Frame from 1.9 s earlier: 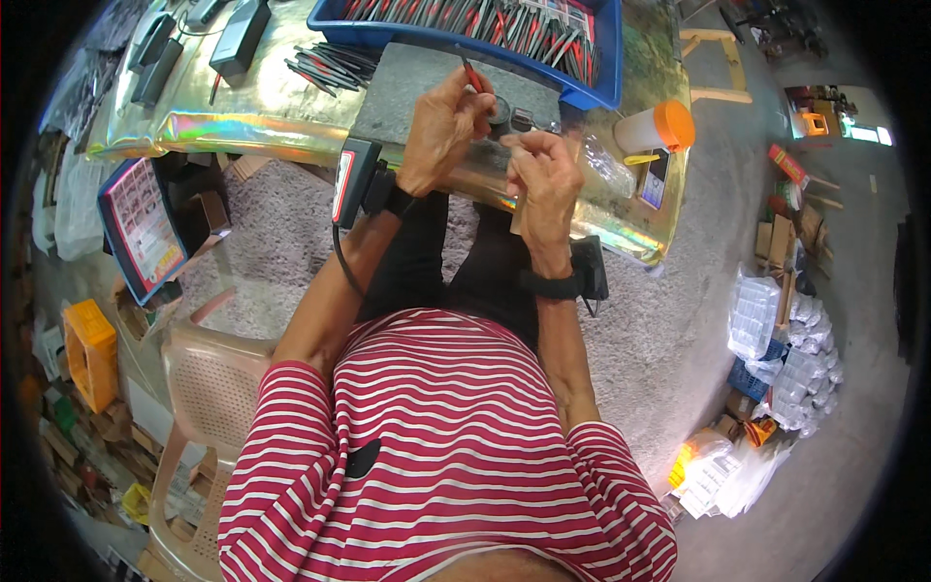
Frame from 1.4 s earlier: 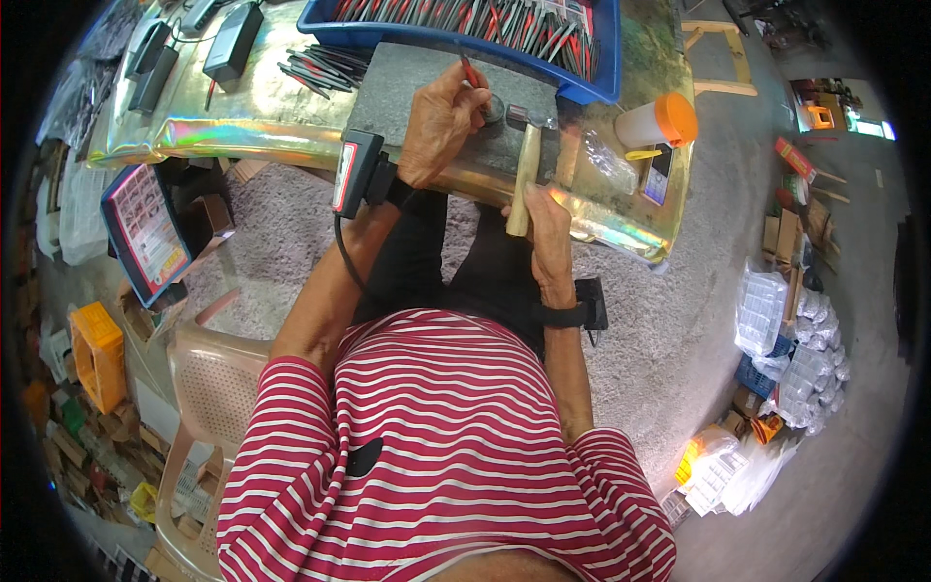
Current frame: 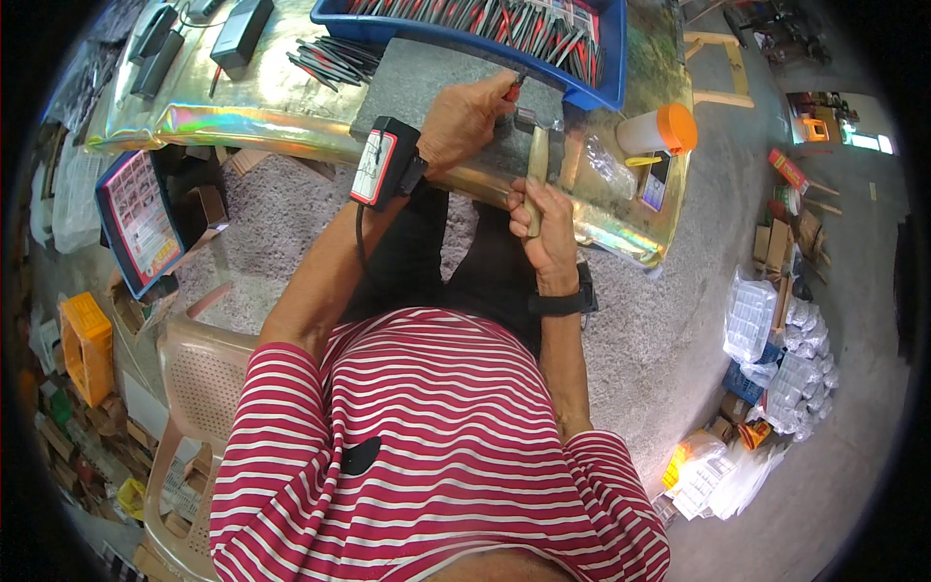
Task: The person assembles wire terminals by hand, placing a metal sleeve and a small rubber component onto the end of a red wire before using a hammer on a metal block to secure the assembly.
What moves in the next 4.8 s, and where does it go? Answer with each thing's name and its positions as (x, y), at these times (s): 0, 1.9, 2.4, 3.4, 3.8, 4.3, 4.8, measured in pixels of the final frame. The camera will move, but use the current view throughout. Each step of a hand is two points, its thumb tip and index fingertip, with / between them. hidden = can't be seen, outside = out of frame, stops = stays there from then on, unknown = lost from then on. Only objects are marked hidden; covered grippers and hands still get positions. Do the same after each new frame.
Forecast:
wooden-handled hammer: (538, 163) (601, 133) (538, 159) (523, 166) stops
red and gray metal tool: (514, 92) (527, 96) (456, 73) hidden hidden hidden hidden
left hand: (503, 109)/(506, 99) (511, 111)/(512, 106) (479, 82)/(484, 81) (541, 35)/(528, 34) (539, 38)/(532, 34) (494, 20)/(496, 10) (332, 84)/(315, 80)
right hand: (534, 178)/(518, 185) (599, 169)/(608, 175) (545, 171)/(521, 184) (589, 182)/(581, 182) (587, 165)/(586, 163) (580, 160)/(585, 157) (583, 155)/(593, 158)

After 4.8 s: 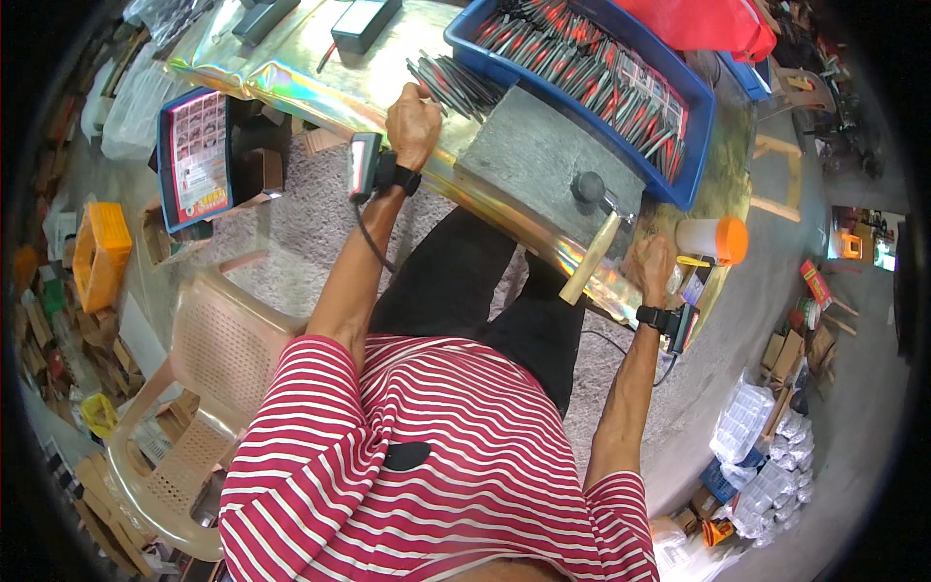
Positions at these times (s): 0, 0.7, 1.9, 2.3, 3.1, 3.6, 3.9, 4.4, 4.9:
red and gray metal tool: hidden (412, 96) (576, 197) (577, 194) (580, 183) (591, 154) stops
left hand: (438, 103)/(422, 93) (425, 103)/(405, 88) (578, 199)/(593, 202) (581, 205)/(592, 202) (599, 214)/(596, 207) (599, 175)/(599, 170) stops
right hand: (639, 239)/(647, 243) (643, 243)/(640, 245) (614, 252)/(617, 237) (609, 253)/(614, 238) (599, 237)/(608, 230) (611, 239)/(618, 227) (602, 272)/(598, 270) (574, 259)/(560, 263) (578, 257)/(564, 260)

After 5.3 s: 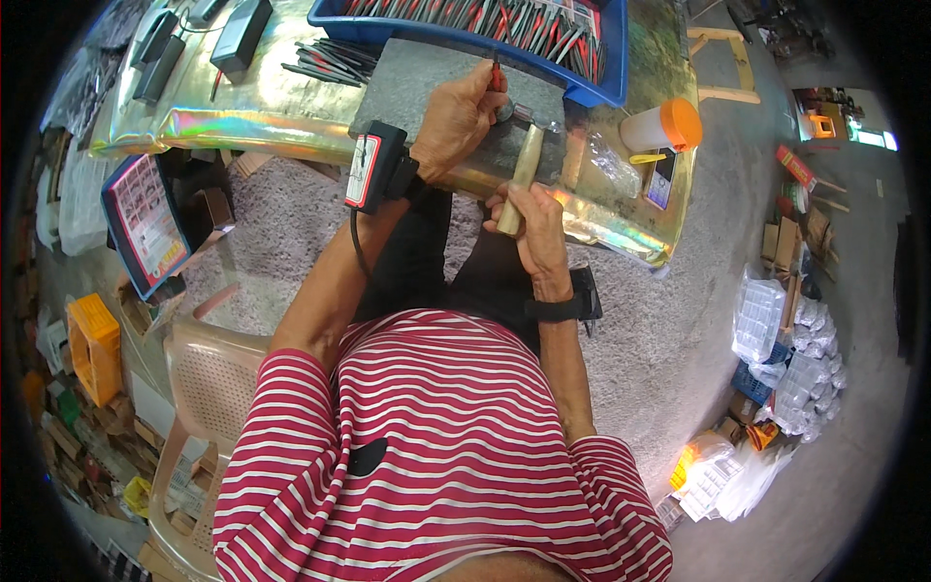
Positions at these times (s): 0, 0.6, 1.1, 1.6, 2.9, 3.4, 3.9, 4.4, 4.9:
wooden-handled hammer: (525, 167) (582, 146) (647, 116) (656, 120) (531, 164) stops
red and gray metal tool: (496, 81) (516, 97) (519, 98) (516, 96) (578, 30) hidden hidden hidden hidden
left hand: (505, 95)/(502, 92) (502, 106)/(511, 99) (505, 107)/(512, 100) (506, 108)/(512, 98) (573, 45)/(561, 32) (566, 51)/(571, 31) (505, 28)/(492, 1) (314, 100)/(314, 88) (298, 77)/(292, 61)
right hand: (515, 185)/(501, 189) (580, 170)/(564, 187) (638, 169)/(636, 165) (637, 163)/(640, 163) (532, 188)/(525, 200) (595, 179)/(592, 176) (590, 159)/(588, 158) (588, 160)/(595, 163) (595, 160)/(596, 170)

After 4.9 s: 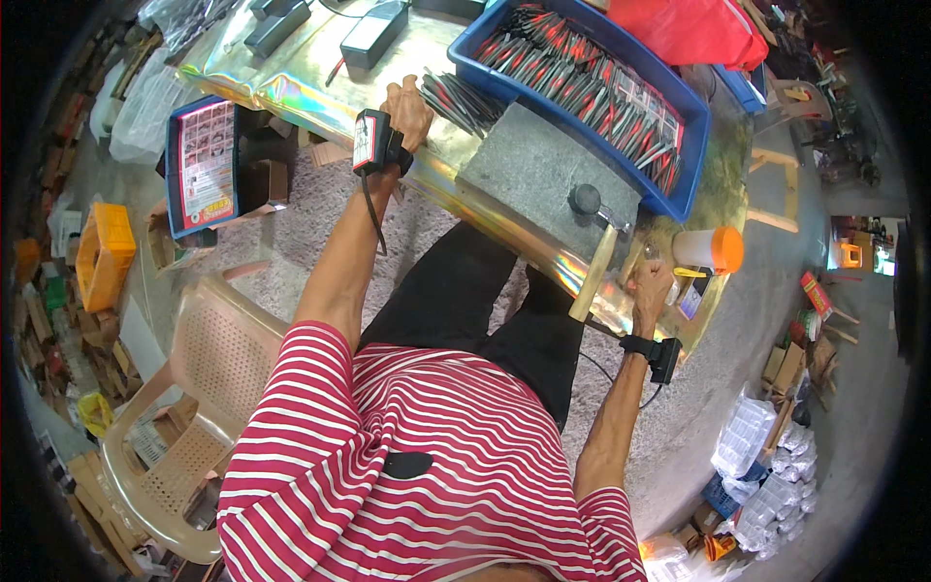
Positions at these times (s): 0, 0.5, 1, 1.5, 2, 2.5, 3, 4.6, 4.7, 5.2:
wooden-handled hammer: (599, 260) (599, 260) (599, 260) (599, 260) (599, 260) (599, 260) (599, 260) (597, 257) (600, 256) (629, 261)
red and gray metal tool: hidden (428, 129) (422, 126) (463, 151) (553, 222) (555, 222) (547, 207) (593, 171) (594, 173) (605, 185)
left hand: (411, 97)/(409, 79) (422, 109)/(413, 96) (422, 133)/(410, 115) (466, 154)/(473, 149) (549, 213)/(561, 213) (559, 220)/(574, 222) (574, 229)/(578, 226) (593, 187)/(591, 182) (588, 188)/(596, 180) (598, 194)/(600, 189)
right hand: (644, 261)/(642, 270) (637, 267)/(639, 267) (642, 258)/(641, 258) (601, 250)/(596, 247) (600, 257)/(591, 255) (602, 260)/(603, 257) (595, 248)/(588, 250) (587, 268)/(569, 263) (592, 264)/(575, 265) (627, 272)/(603, 275)

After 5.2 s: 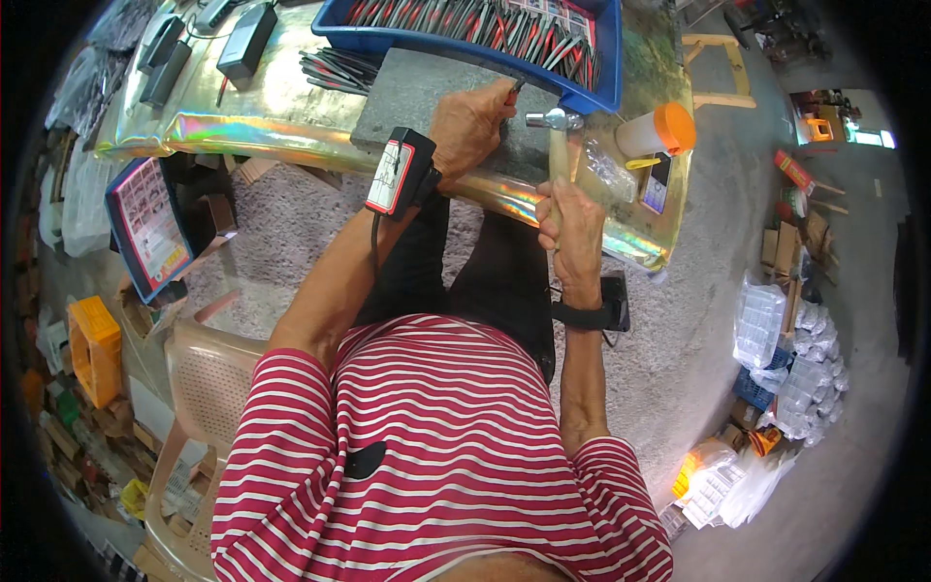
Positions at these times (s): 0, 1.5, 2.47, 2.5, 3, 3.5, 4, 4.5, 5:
wooden-handled hammer: (560, 164) (692, 123) (531, 165) stops
red and gray metal tool: (512, 96) (524, 99) (511, 41) (519, 41) (555, 50) hidden hidden hidden hidden
left hand: (508, 107)/(508, 101) (512, 112)/(514, 105) (526, 58)/(516, 59) (535, 53)/(522, 57) (542, 35)/(542, 19) (546, 52)/(532, 21) (453, 19)/outside (330, 92)/(336, 81) (370, 100)/(372, 89)
right hand: (564, 177)/(542, 189) (677, 174)/(663, 166) (532, 174)/(509, 191) (530, 175)/(507, 193) (585, 181)/(577, 184) (589, 171)/(589, 168) (585, 171)/(590, 171) (596, 157)/(601, 167) (601, 162)/(600, 170)

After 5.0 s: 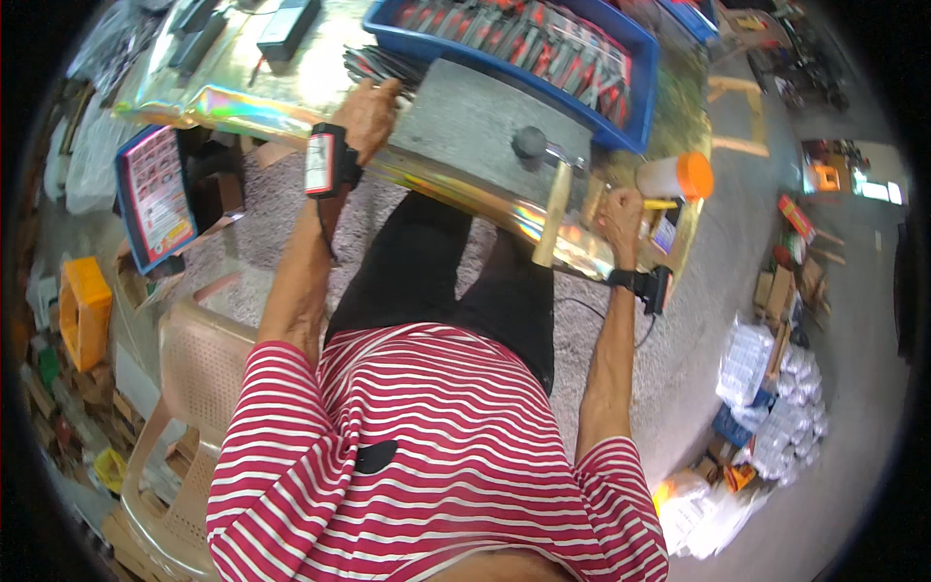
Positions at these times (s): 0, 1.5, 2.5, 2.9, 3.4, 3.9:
red and gray metal tool: hidden (448, 135) (502, 166) (502, 149) (514, 105) (515, 104)
left hand: (395, 104)/(398, 93) (468, 144)/(471, 136) (521, 174)/(530, 177) (527, 172)/(531, 170) (527, 121)/(528, 119) (527, 123)/(528, 122)
right hand: (612, 190)/(610, 198) (604, 199)/(597, 194) (558, 214)/(558, 194) (546, 198)/(548, 183) (573, 196)/(573, 179) (562, 222)/(543, 233)

